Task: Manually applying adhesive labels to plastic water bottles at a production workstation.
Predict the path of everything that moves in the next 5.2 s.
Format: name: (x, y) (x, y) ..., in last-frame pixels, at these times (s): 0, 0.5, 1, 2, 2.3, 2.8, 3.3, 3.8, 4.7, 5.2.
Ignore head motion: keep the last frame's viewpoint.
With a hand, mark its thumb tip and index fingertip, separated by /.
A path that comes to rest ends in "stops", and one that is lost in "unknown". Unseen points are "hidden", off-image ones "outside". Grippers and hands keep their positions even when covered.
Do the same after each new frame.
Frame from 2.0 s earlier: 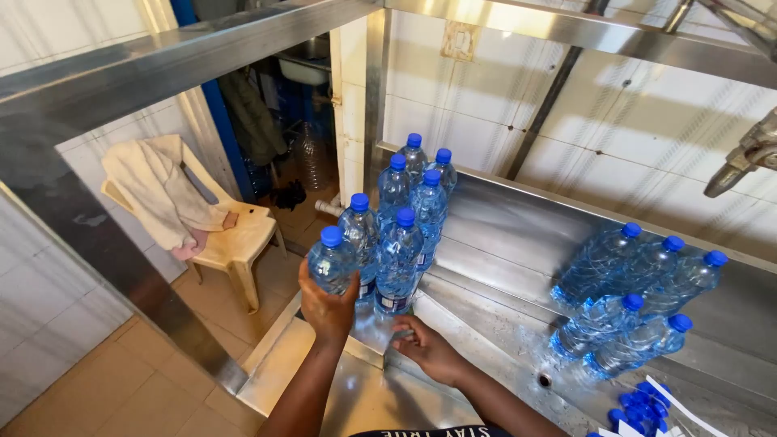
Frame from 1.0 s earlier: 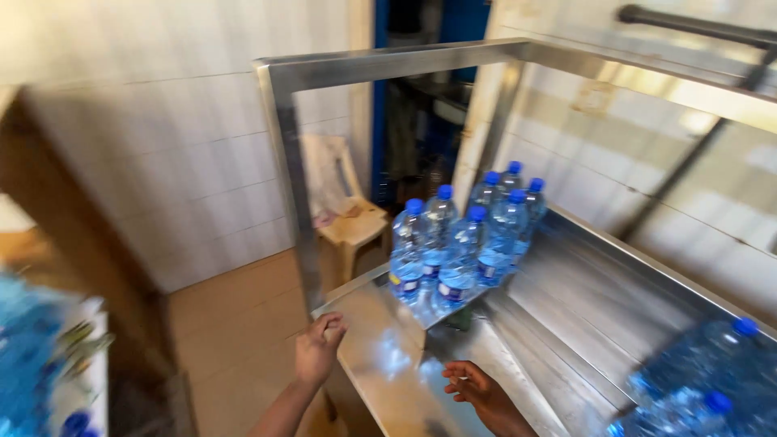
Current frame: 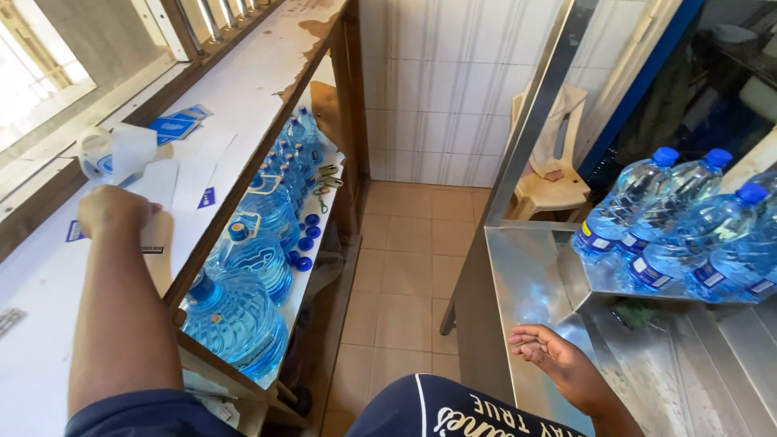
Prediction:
blue adhesive label with yellow logo: hidden (148, 165) (554, 323) outside (622, 419) (642, 429) outside (704, 425) (568, 397) outside
white backing paper strip: hidden hidden (558, 325) outside (638, 422) outside outside outside outside outside
left hand: (160, 206)/(112, 208) (107, 179)/(106, 184) (525, 318)/(522, 317) (657, 432)/(675, 432) (629, 398)/(614, 418) outside/(679, 415) outside (630, 410)/(628, 411) outside outside
right hand: (525, 343)/(510, 332) (541, 352)/(527, 340) (592, 320)/(580, 306) (654, 423)/(641, 427) (638, 416)/(627, 413) (644, 433)/(632, 429) outside outside outside outside

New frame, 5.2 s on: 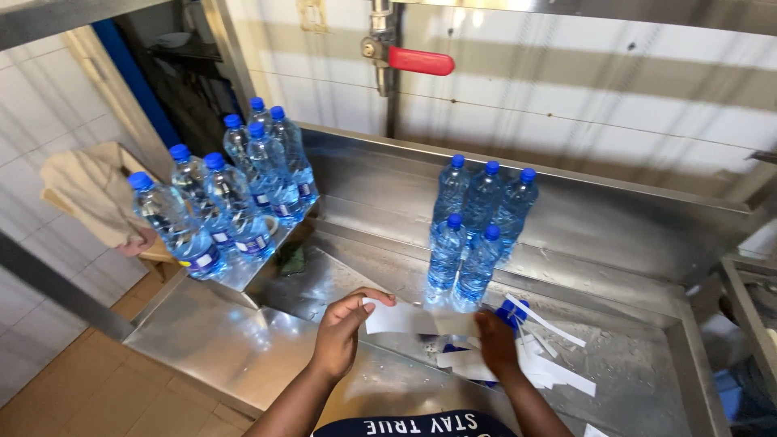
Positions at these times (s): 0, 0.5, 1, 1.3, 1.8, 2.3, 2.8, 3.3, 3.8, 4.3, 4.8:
clear water bottle with blue cap: (446, 255) (446, 255) (446, 255) (445, 255) (437, 258) (386, 281) (320, 267) (314, 295) (305, 286) (300, 286) (299, 289)
blue adhesive label with yellow logo: (386, 318) (412, 311) (428, 338) (488, 334) (479, 307) (472, 322) (423, 330) (362, 352) (335, 354) (329, 341) (324, 344)
white backing paper strip: (443, 323) (495, 357) (495, 357) (495, 357) (495, 357) (495, 357) (495, 357) hidden hidden hidden hidden
left hand: (372, 302)/(389, 306) (401, 259)/(421, 280) (463, 304)/(451, 306) (456, 282)/(429, 262) (447, 268)/(432, 254) (367, 268)/(390, 271) (300, 259)/(319, 251) (290, 285)/(307, 271) (286, 277)/(318, 266) (276, 279)/(313, 261) (274, 282)/(311, 265)
right hand: (479, 310)/(469, 321) (519, 327)/(545, 312) (465, 317)/(466, 322) (517, 323)/(515, 320) (531, 315)/(531, 319) (525, 312)/(527, 316) (493, 293)/(490, 294) (422, 308)/(427, 306) (393, 308)/(397, 311) (391, 301)/(394, 304) (383, 303)/(387, 305)

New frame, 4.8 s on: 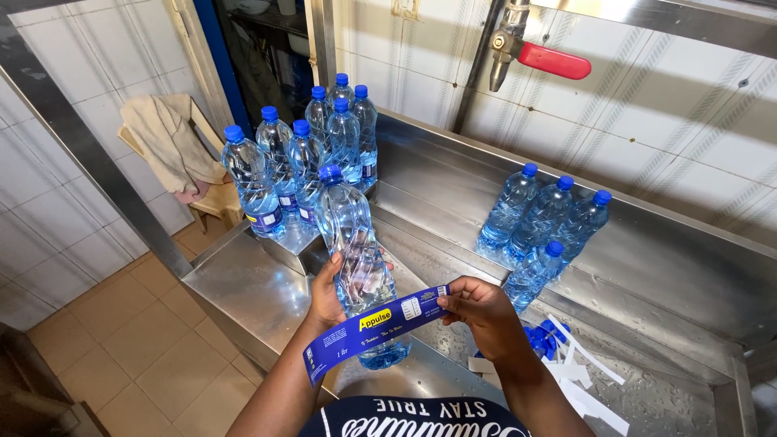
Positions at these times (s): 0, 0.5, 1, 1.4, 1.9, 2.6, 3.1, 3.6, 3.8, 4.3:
clear water bottle with blue cap: (359, 267) (356, 270) (341, 273) (344, 282) (332, 251) (290, 239) (272, 198) (277, 197) (280, 195) (284, 195)
blue adhesive label with yellow logo: (376, 325) (364, 330) (347, 336) (367, 337) (353, 298) (301, 292) (290, 258) (282, 233) (286, 232) (292, 231)
left hand: (338, 255)/(373, 246) (328, 258)/(367, 232) (309, 258)/(353, 231) (329, 263)/(351, 254) (338, 226)/(329, 205) (301, 242)/(304, 214) (312, 217)/(278, 194) (285, 221)/(268, 202) (250, 212)/(244, 202) (244, 236)/(233, 227)
right hand: (443, 298)/(442, 301) (425, 298)/(422, 300) (380, 308)/(365, 309) (394, 284)/(358, 313) (348, 230)/(318, 242) (328, 233)/(313, 242) (308, 225)/(314, 207) (288, 244)/(319, 210) (287, 242)/(324, 216) (298, 247)/(322, 225)

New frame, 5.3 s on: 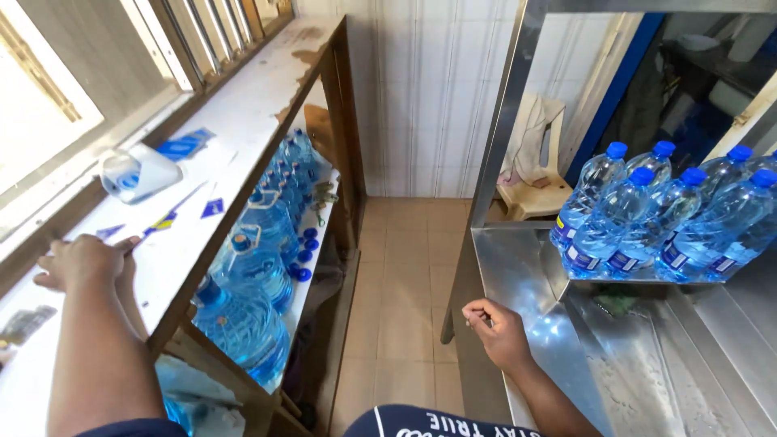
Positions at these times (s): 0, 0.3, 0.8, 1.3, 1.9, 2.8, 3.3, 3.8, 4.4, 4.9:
blue adhesive label with yellow logo: (129, 285) (140, 270) (377, 254) (523, 403) (566, 409) (550, 417) (582, 402) (617, 396) (614, 430) outside
white backing paper strip: hidden hidden (377, 255) (527, 405) (573, 413) (556, 420) (589, 405) (628, 401) (621, 433) (637, 434)
left hand: (139, 234)/(90, 248) (148, 231)/(96, 240) (370, 267)/(362, 237) (546, 361)/(534, 349) (596, 404)/(608, 398) (578, 396)/(578, 392) (589, 397)/(597, 395) (579, 374)/(583, 383) (601, 421)/(603, 420) (628, 430)/(633, 433)
right hand: (467, 313)/(463, 315) (466, 325)/(462, 326) (479, 315)/(476, 308) (558, 376)/(556, 374) (608, 399)/(596, 395) (586, 407)/(576, 409) (601, 399)/(588, 396) (643, 413)/(632, 402) (637, 411)/(619, 391) (652, 429)/(626, 407)

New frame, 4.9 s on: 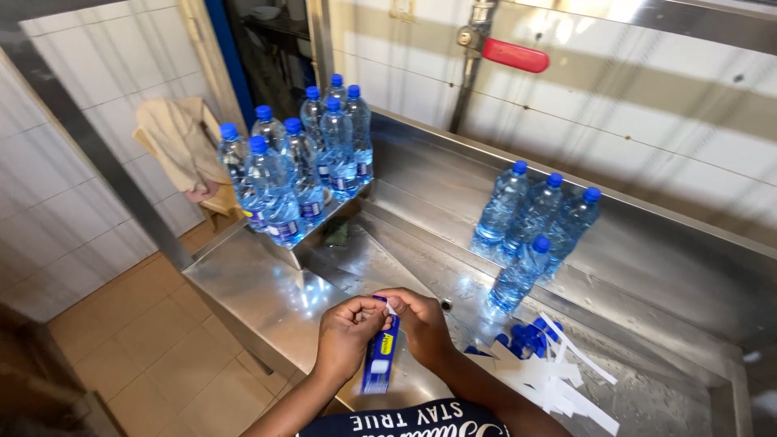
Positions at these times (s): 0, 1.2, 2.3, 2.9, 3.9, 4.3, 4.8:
clear water bottle with blue cap: (501, 204) (501, 204) (478, 229) (405, 244) (362, 251) (367, 251) (352, 250)
blue adhesive label with yellow logo: (382, 351) (501, 325) (567, 340) (491, 325) (375, 311) (379, 310) (398, 293)
left hand: (385, 311)/(389, 309) (524, 297)/(509, 304) (491, 241)/(477, 224) (383, 228)/(414, 231) (333, 246)/(383, 252) (340, 243)/(386, 253) (330, 240)/(363, 237)
right hand: (391, 299)/(376, 297) (485, 334)/(515, 307) (605, 374)/(610, 370) (534, 306)/(530, 310) (440, 282)/(440, 276) (441, 281)/(440, 276) (467, 277)/(463, 271)

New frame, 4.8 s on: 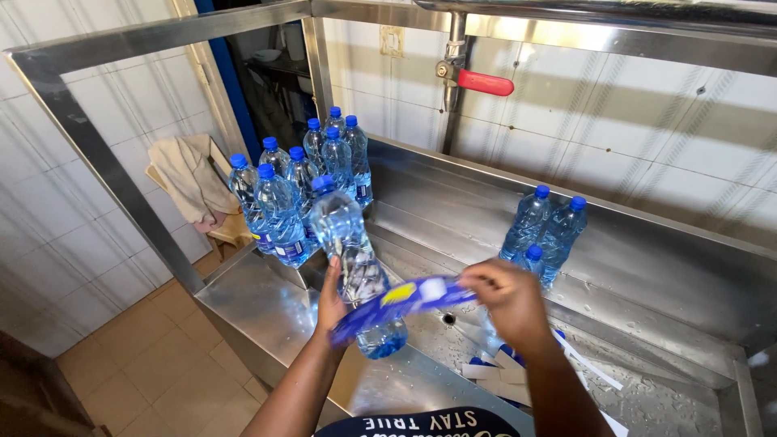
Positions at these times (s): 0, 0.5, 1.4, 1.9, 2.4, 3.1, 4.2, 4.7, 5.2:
clear water bottle with blue cap: (356, 267) (341, 271) (344, 276) (344, 280) (331, 287) (325, 302) (232, 292) (211, 251) (233, 235)
blue adhesive label with yellow logo: (401, 302) (383, 334) (369, 330) (363, 336) (339, 352) (329, 369) (258, 327) (252, 290) (248, 263)
left hand: (335, 257)/(366, 254) (314, 268)/(362, 263) (314, 281)/(365, 277) (311, 283)/(374, 278) (298, 280)/(357, 272) (292, 294)/(357, 279) (245, 273)/(197, 266) (236, 242)/(200, 240) (252, 228)/(220, 220)
right hand: (464, 284)/(460, 279) (448, 294)/(443, 288) (430, 291)/(427, 287) (421, 291)/(419, 286) (375, 302)/(371, 304) (381, 296)/(344, 312) (257, 271)/(246, 282) (248, 319)/(271, 289) (334, 296)/(345, 275)

